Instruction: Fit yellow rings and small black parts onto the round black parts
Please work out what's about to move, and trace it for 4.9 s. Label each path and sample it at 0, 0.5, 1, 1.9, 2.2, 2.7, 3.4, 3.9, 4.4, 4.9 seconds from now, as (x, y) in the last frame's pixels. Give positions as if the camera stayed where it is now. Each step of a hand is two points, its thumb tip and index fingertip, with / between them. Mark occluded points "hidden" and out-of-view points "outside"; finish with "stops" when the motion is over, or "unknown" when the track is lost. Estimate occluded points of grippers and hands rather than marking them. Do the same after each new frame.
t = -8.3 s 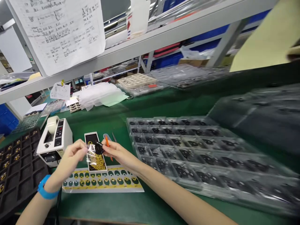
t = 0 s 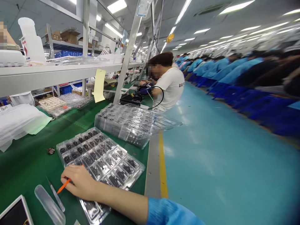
orange stick tool: (64, 186) (63, 180) outside outside outside outside outside outside outside (76, 173)
right hand: (63, 180)/(63, 184) (58, 179)/(58, 189) outside outside outside outside outside outside outside (77, 168)/(70, 169)

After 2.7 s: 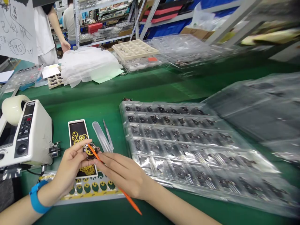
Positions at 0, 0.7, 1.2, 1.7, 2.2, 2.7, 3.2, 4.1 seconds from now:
orange stick tool: (115, 179) (110, 178) (111, 162) (98, 170) (141, 128) (151, 112) (126, 114) (110, 145)
round black part: (90, 151) (90, 156) (94, 160) (69, 132) (70, 137) (76, 139) (82, 141) (90, 147)
left hand: (92, 151)/(93, 140) (97, 160)/(95, 149) (94, 167)/(99, 149) (74, 139)/(70, 126) (74, 143)/(66, 128) unknown
right hand: (106, 170)/(92, 165) (102, 158)/(99, 160) (102, 156)/(101, 163) (99, 163)/(97, 168) (147, 125)/(135, 121) (154, 114)/(153, 111) (130, 110)/(121, 108) (94, 147)/(97, 154)

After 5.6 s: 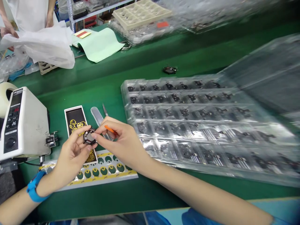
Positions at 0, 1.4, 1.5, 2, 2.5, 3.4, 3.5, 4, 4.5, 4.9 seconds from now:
orange stick tool: (111, 130) (107, 155) (116, 176) (113, 155) (112, 155) (113, 142) (112, 157) (111, 154) (108, 139) (109, 143)
round black part: (90, 137) (83, 139) (81, 138) (88, 144) (88, 146) (82, 145) (82, 146) (81, 142) (81, 136) (86, 138)
left hand: (95, 144)/(92, 127) (80, 139)/(85, 141) (81, 138)/(81, 141) (96, 146)/(91, 136) (94, 148)/(92, 138) (87, 141)/(85, 139) (88, 144)/(86, 142) (88, 143)/(84, 141) (86, 135)/(87, 136) (81, 148)/(92, 136)
right hand: (94, 134)/(96, 141) (93, 145)/(88, 141) (95, 161)/(87, 161) (98, 142)/(89, 143) (95, 145)/(90, 144) (95, 135)/(95, 139) (93, 143)/(93, 148) (90, 143)/(98, 152) (89, 135)/(99, 146) (87, 137)/(101, 149)

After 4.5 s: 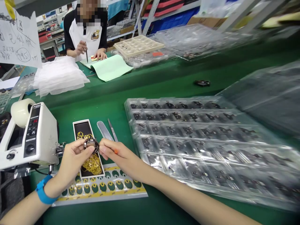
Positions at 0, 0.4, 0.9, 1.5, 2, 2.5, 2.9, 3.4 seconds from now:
round black part: (91, 146) (95, 149) (93, 152) (93, 154) (94, 157) (95, 158) (94, 160) (93, 159)
piece of clear tape: hidden hidden hidden (48, 159) (91, 159) (97, 163) (95, 162) (93, 158)
left hand: (96, 146)/(95, 148) (90, 158)/(100, 148) (21, 176)/(34, 174) (39, 166)/(39, 181) (91, 159)/(85, 174) (93, 166)/(91, 179) (91, 161)/(87, 176) (89, 158)/(83, 167)
right hand: (98, 145)/(108, 158) (97, 147)/(109, 160) (96, 154)/(105, 162) (97, 158)/(103, 162) (100, 162)/(107, 162) (101, 163)/(107, 162) (101, 164)/(107, 163) (98, 162)/(104, 163)

